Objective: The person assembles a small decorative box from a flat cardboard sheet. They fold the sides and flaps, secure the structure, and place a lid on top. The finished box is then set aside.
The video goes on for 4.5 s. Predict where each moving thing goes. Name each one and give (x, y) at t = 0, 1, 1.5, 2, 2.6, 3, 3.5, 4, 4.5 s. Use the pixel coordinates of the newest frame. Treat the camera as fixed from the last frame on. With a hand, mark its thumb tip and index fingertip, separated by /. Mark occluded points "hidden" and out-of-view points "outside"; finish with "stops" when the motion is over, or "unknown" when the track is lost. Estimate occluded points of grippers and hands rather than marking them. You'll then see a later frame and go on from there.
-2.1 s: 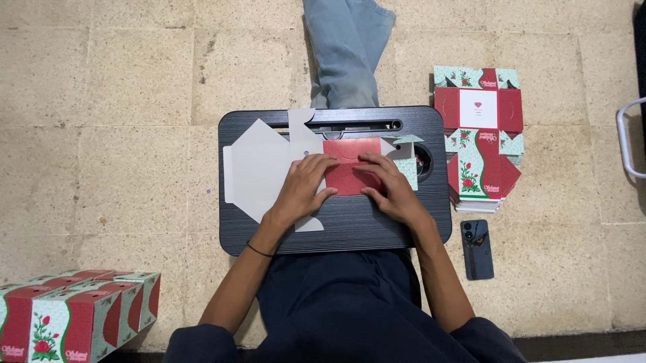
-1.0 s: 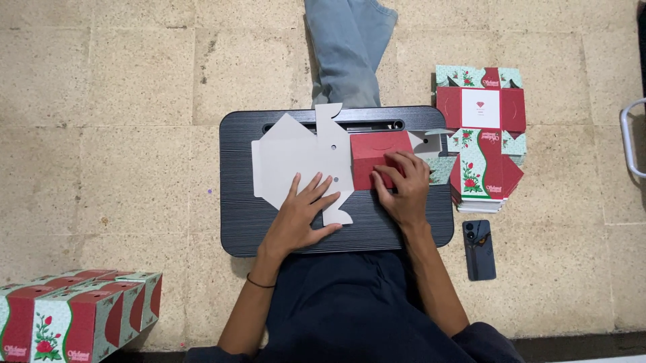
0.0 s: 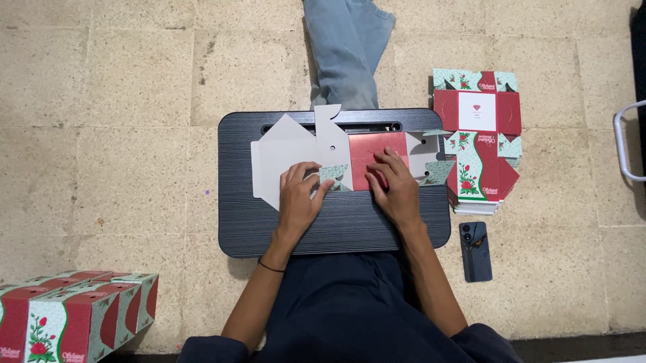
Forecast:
red and mint floral cardboard box: (350, 162) (350, 162) (350, 162) (349, 162) (350, 161) (351, 163) (351, 162) (364, 165) (374, 165)
left hand: (333, 182)/(319, 190) (333, 183)/(329, 171) (320, 187)/(333, 170) (320, 185)/(333, 170) (327, 168)/(331, 137) (330, 170)/(331, 140) (346, 169)/(345, 141) (314, 215)/(313, 182) (324, 212)/(339, 195)
right hand: (366, 174)/(368, 167) (335, 188)/(358, 156) (325, 187)/(357, 157) (333, 182)/(356, 157) (343, 180)/(355, 159) (344, 181)/(355, 158) (344, 182)/(356, 158) (352, 185)/(377, 159) (353, 197)/(341, 177)

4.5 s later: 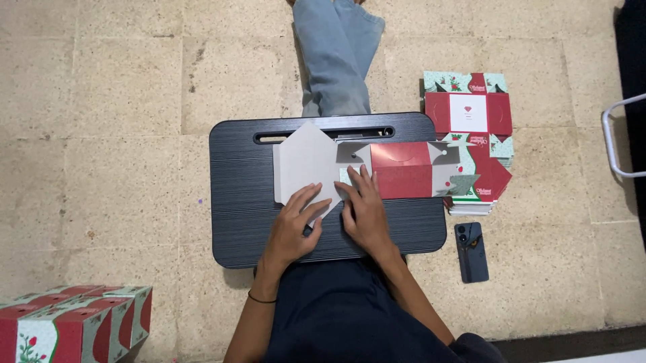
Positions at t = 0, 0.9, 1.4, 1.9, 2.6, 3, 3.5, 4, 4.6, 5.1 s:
left hand: (319, 219)/(333, 202) (307, 196)/(285, 176) (308, 195)/(282, 165) (309, 193)/(298, 168) (307, 194)/(297, 167) (307, 194)/(296, 165) (308, 195)/(298, 167) (308, 195)/(297, 166) (287, 180)/(290, 162) (283, 183)/(291, 160)
right hand: (347, 203)/(335, 183) (330, 196)/(340, 193) (325, 190)/(336, 190) (328, 192)/(337, 190) (458, 231)/(485, 231) (450, 226)/(486, 226) (451, 229)/(488, 233) (452, 231)/(496, 231) (529, 208)/(539, 209) (505, 210)/(509, 211)

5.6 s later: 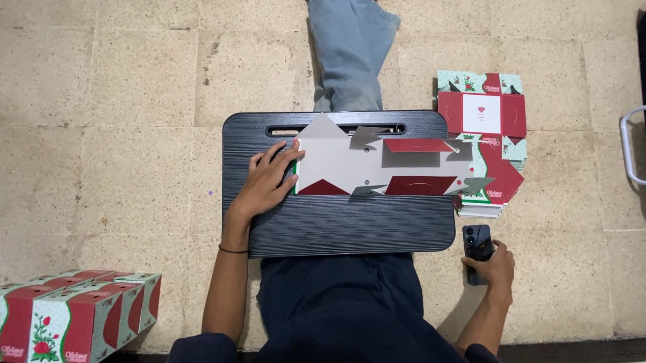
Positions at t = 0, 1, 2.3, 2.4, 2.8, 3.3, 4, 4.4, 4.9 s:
red and mint floral cardboard box: (382, 166) (382, 166) (384, 164) (384, 164) (385, 164) (385, 165) (372, 166) (302, 145) (288, 145)
left hand: (294, 176)/(303, 155) (298, 178)/(306, 158) (303, 165)/(308, 124) (304, 164)/(305, 119) (300, 165)/(319, 154) (319, 156)/(341, 141) (284, 171)/(280, 163) (207, 150)/(203, 143) (221, 183)/(221, 181)
right hand: (464, 256)/(498, 242) (416, 207)/(419, 196) (339, 194)/(333, 170) (337, 192)/(335, 169) (336, 192)/(328, 168) (335, 193)/(326, 170) (327, 203)/(315, 189) (317, 220)/(307, 216) (374, 195)/(365, 191)

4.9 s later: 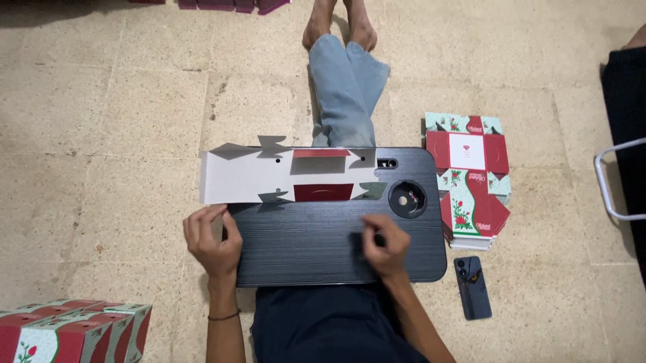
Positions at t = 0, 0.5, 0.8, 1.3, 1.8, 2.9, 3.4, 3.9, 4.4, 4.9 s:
red and mint floral cardboard box: (292, 175) (292, 175) (296, 167) (285, 160) (284, 161) (290, 160) (290, 161) (292, 162) (309, 149) (308, 154)
left hand: (225, 210)/(226, 208) (277, 224)/(280, 216) (313, 197)/(303, 169) (304, 173)/(309, 174) (306, 174)/(310, 181) (311, 181)/(313, 187) (313, 186)/(318, 189) (316, 187)/(320, 189) (298, 189)/(301, 182) (294, 177)/(286, 159)
right hand: (369, 223)/(361, 219) (391, 198)/(395, 174) (387, 192)/(384, 181) (375, 174)/(367, 170) (367, 172)/(366, 167) (359, 183)/(361, 182) (359, 183)/(360, 185) (353, 189)/(355, 182) (374, 178)/(374, 185) (373, 181)/(376, 189)

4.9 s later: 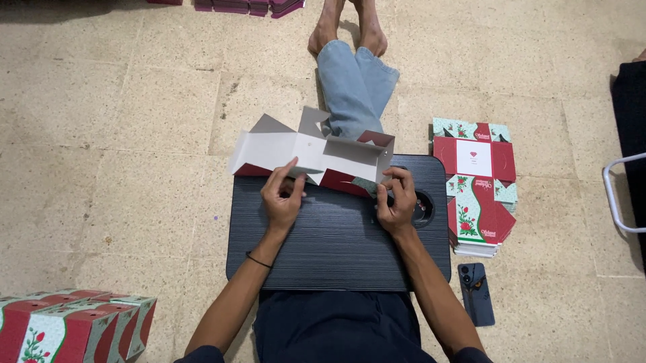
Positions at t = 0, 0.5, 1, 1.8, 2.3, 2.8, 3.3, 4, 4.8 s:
left hand: (303, 177)/(296, 159) (322, 187)/(311, 175) (320, 188)/(331, 181) (287, 175)/(286, 172) (308, 188)/(299, 177) (329, 194)/(338, 182) (329, 194)/(336, 182) (325, 193)/(333, 180) (308, 186)/(299, 175)
right hand: (381, 183)/(383, 192) (367, 192)/(367, 198) (365, 193)/(364, 197) (386, 184)/(385, 194) (393, 184)/(388, 192) (390, 182)/(388, 193) (389, 181)/(388, 192) (379, 184)/(386, 192) (376, 186)/(383, 196)

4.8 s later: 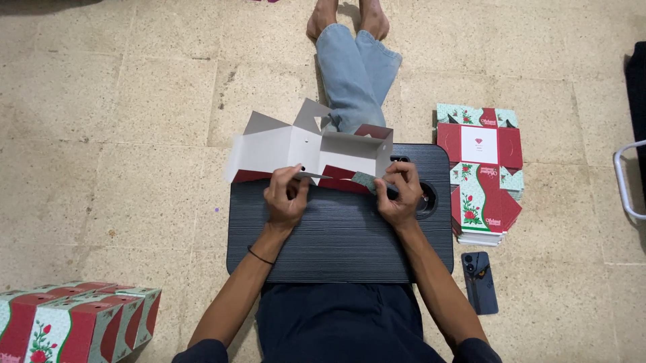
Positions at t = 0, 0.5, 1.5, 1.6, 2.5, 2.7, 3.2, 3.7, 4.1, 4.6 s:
red and mint floral cardboard box: (315, 151) (312, 152) (324, 149) (329, 143) (321, 94) (275, 113) (258, 125) (244, 126) (279, 88) (353, 174)
left hand: (306, 178)/(297, 167) (320, 181)/(320, 171) (342, 219)/(323, 191) (343, 225)/(320, 192) (334, 181)/(332, 164) (294, 124)/(281, 110) (249, 142)/(253, 120) (240, 149)/(228, 132) (284, 144)/(236, 54) (309, 168)/(351, 157)
right hand: (377, 176)/(384, 187) (363, 188)/(369, 195) (402, 169)/(395, 169) (404, 163)/(393, 178) (366, 172)/(368, 150) (366, 172)/(368, 153) (364, 173)/(365, 155) (365, 172)/(367, 154) (373, 175)/(373, 153) (394, 188)/(386, 166)

